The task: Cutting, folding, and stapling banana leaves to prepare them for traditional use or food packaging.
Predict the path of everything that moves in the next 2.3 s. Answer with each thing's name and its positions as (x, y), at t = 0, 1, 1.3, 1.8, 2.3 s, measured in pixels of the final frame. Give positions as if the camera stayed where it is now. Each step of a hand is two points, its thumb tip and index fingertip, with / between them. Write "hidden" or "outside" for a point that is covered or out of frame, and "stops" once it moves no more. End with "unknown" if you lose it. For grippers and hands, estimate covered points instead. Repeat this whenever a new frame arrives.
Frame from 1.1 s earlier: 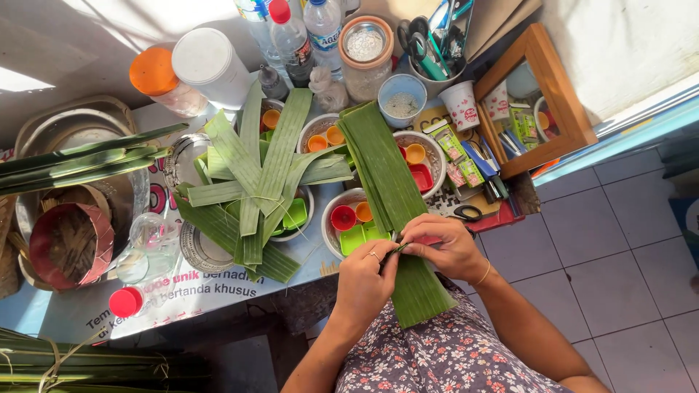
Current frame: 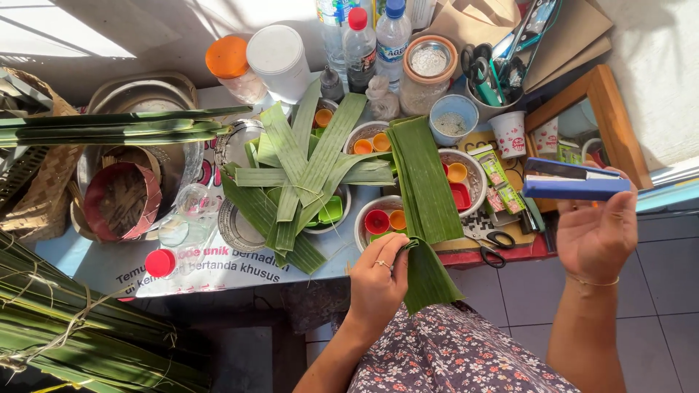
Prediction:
folded banana leaf piece: (428, 278) (427, 294) (440, 276) (414, 222) (424, 202)
blue stapler: (575, 181) (432, 236) (431, 209) (440, 170) (449, 175)
left hand: (403, 250)/(402, 237) (407, 254)/(405, 241) (415, 242)/(412, 233) (398, 222)/(398, 212) (412, 225)/(402, 228)
right hand: (611, 192)/(601, 177) (451, 227)/(443, 207) (440, 173)/(433, 177) (425, 172)/(444, 157) (419, 211)/(414, 200)

